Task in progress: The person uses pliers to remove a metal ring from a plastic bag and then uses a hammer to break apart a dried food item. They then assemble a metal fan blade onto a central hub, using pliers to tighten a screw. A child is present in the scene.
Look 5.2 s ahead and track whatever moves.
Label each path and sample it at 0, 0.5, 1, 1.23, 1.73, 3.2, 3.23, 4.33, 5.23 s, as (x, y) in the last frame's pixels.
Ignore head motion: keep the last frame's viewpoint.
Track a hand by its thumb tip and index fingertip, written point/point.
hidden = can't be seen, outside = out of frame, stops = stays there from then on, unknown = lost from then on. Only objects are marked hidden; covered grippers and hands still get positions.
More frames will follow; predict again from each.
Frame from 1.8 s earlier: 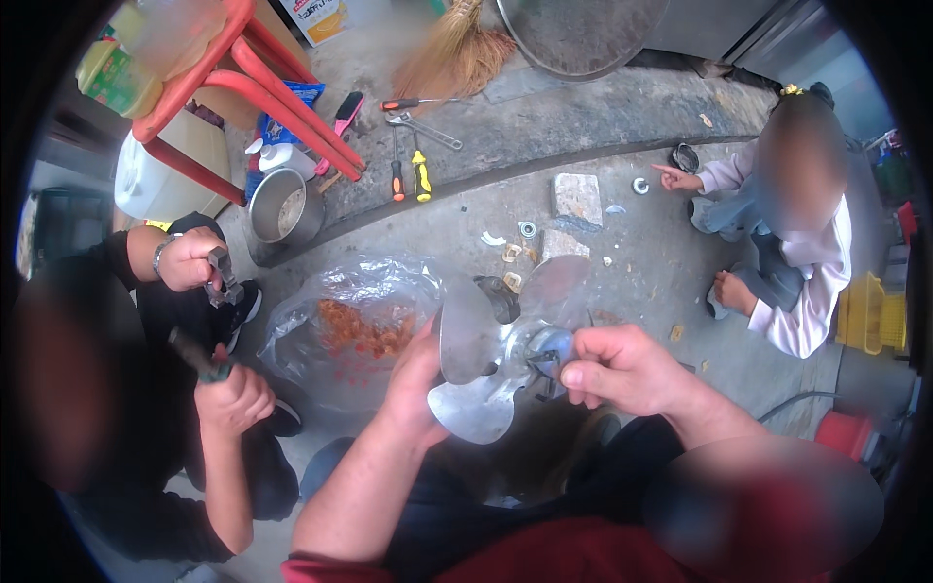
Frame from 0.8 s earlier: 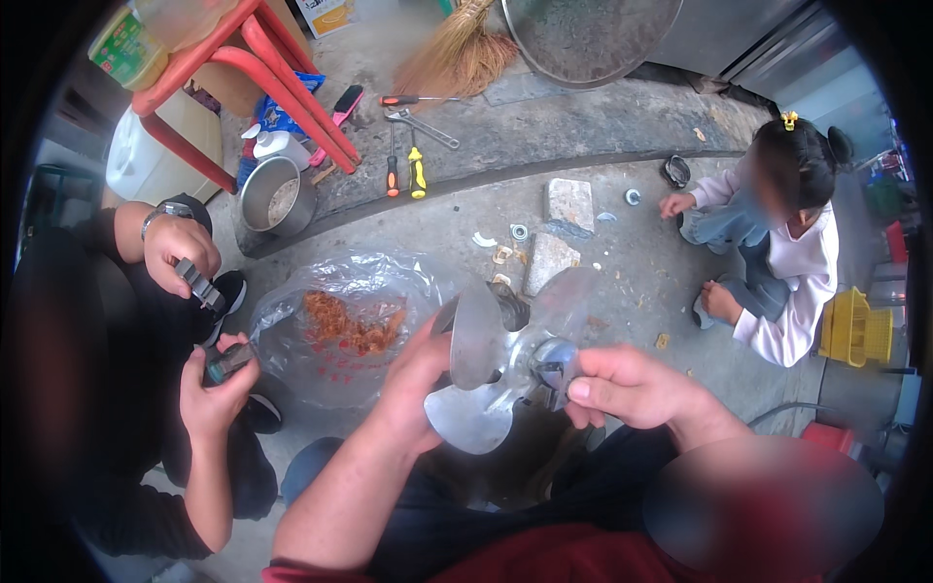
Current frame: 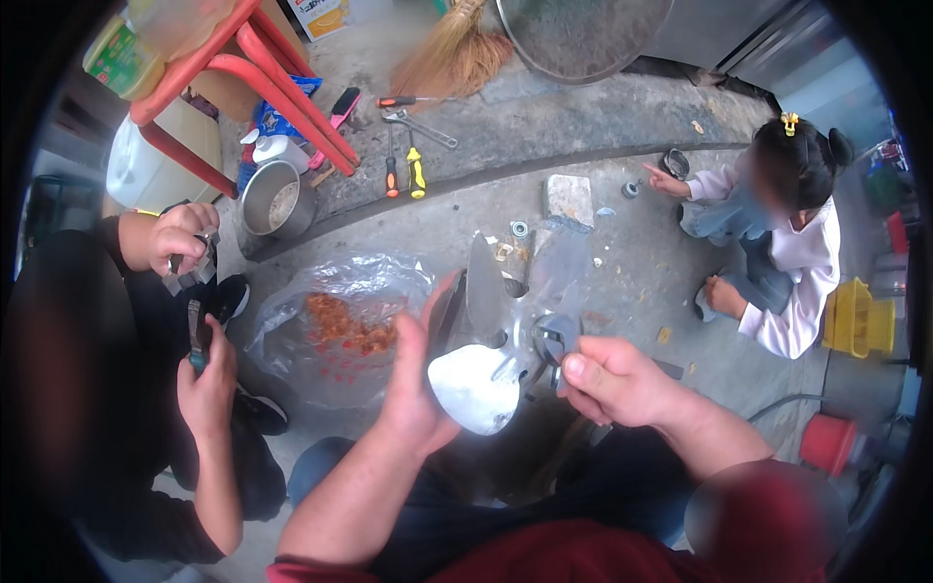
metal fan blade: (510, 332) (511, 318) (518, 316) (515, 312) (511, 339) (492, 334) (491, 333) (518, 333) (533, 326)
round gray electric motor: (464, 313) (468, 306) (476, 308) (469, 307) (469, 322) (446, 322) (446, 321) (468, 321) (489, 329)
black-handled adjustable wrench: (557, 347) (578, 329) (585, 325) (580, 321) (578, 344) (620, 388) (623, 388) (607, 323) (551, 339)
left hand: (400, 315)/(474, 285) (486, 366)/(470, 295) (498, 357)/(462, 292) (502, 359)/(460, 291) (492, 363)/(470, 301) (473, 378)/(407, 289) (473, 379)/(407, 289) (497, 370)/(444, 302) (520, 364)/(459, 312)
right hand: (564, 361)/(563, 393) (562, 351)/(564, 385) (566, 350)/(565, 388) (561, 347)/(556, 390) (571, 374)/(596, 365) (560, 372)/(556, 407) (562, 371)/(557, 407) (533, 349)/(538, 347) (548, 343)/(550, 335)

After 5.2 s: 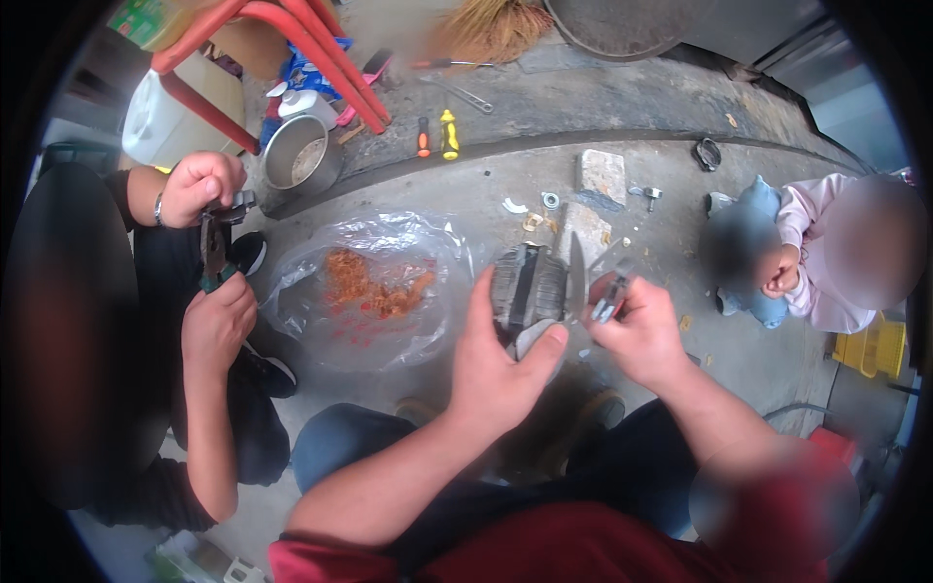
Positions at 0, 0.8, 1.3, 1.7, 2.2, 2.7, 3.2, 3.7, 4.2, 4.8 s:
metal fan blade: (574, 291) (562, 284) (530, 273) (572, 295) (570, 299) (564, 295) stops
round gray electric motor: (528, 291) (522, 288) (488, 265) (523, 285) (523, 283) stops
black-handled adjustable wrench: (611, 297) (597, 295) (592, 329) stops
left hand: (559, 330)/(496, 271) (551, 321)/(490, 268) (512, 292)/(466, 260) (550, 327)/(496, 268) (552, 317)/(499, 268) (546, 316)/(493, 269) stops
right hand: (587, 312)/(589, 304) (582, 309)/(587, 300) (611, 298)/(609, 277) (576, 304)/(579, 318) (582, 306)/(587, 302) (575, 313)/(585, 299) (579, 306)/(587, 298) (578, 305)/(588, 296) (575, 313)/(586, 302) (593, 309)/(598, 301)

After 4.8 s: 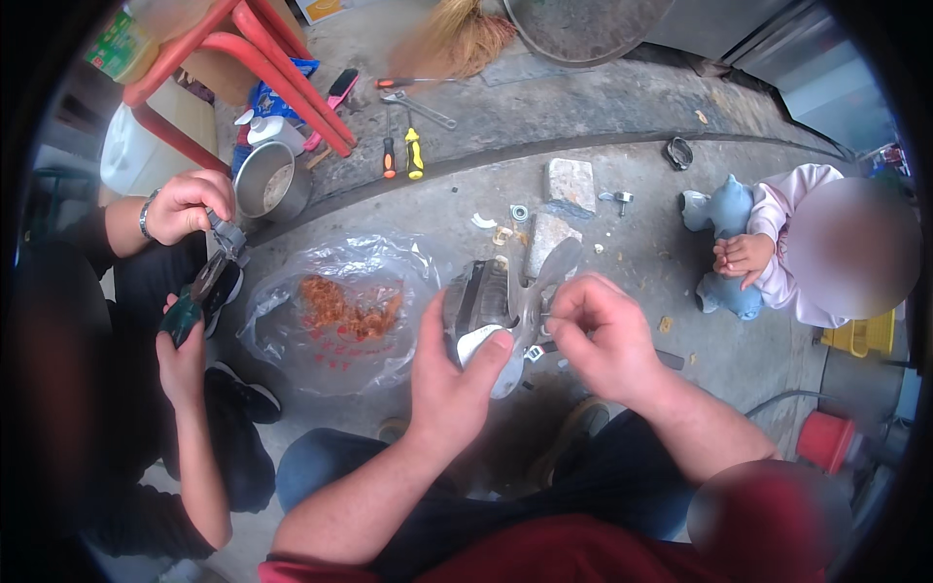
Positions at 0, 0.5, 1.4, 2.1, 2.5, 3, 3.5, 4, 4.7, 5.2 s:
metal fan blade: (523, 313) (515, 310) (476, 214) (396, 142) (381, 276) (386, 302) (368, 298) stops
round gray electric motor: (478, 299) (471, 308) (494, 338) (487, 320) (494, 321) (493, 327) (498, 336) (491, 322) (527, 312) (547, 316)
left hand: (505, 331)/(456, 290) (478, 330)/(458, 296) (499, 324)/(482, 329) (501, 315)/(482, 314) (518, 320)/(495, 321) (522, 323)/(495, 322) (520, 328)/(505, 326) (502, 316)/(482, 313) (528, 334)/(500, 278) (562, 357)/(512, 279)
right hand: (557, 325)/(561, 317) (586, 286)/(594, 255) (513, 195)/(508, 186) (385, 181)/(360, 197) (394, 245)/(391, 248) (392, 290)/(392, 282) (363, 293)/(366, 275) (599, 294)/(596, 282) (587, 364)/(596, 309) (587, 361)/(601, 320)

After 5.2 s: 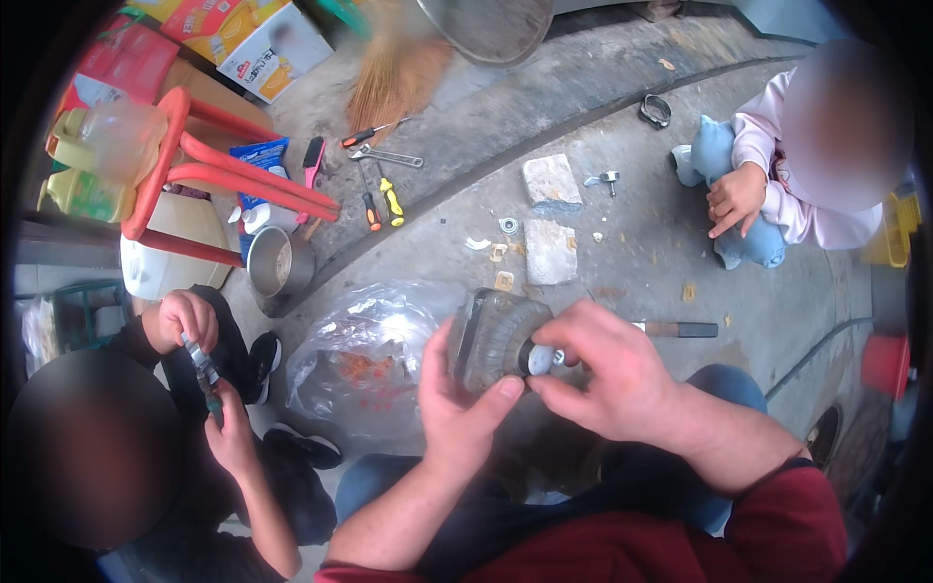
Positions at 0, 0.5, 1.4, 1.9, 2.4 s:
round gray electric motor: (500, 343) (475, 345) (475, 355) (482, 348) (507, 341)
left hand: (517, 380)/(465, 314) (511, 389)/(433, 321) (504, 404)/(431, 331) (504, 384)/(418, 322) (526, 389)/(463, 310)
right hand: (545, 379)/(544, 339) (539, 376)/(545, 317) (523, 361)/(513, 293) (524, 379)/(509, 285) (521, 361)/(529, 315)

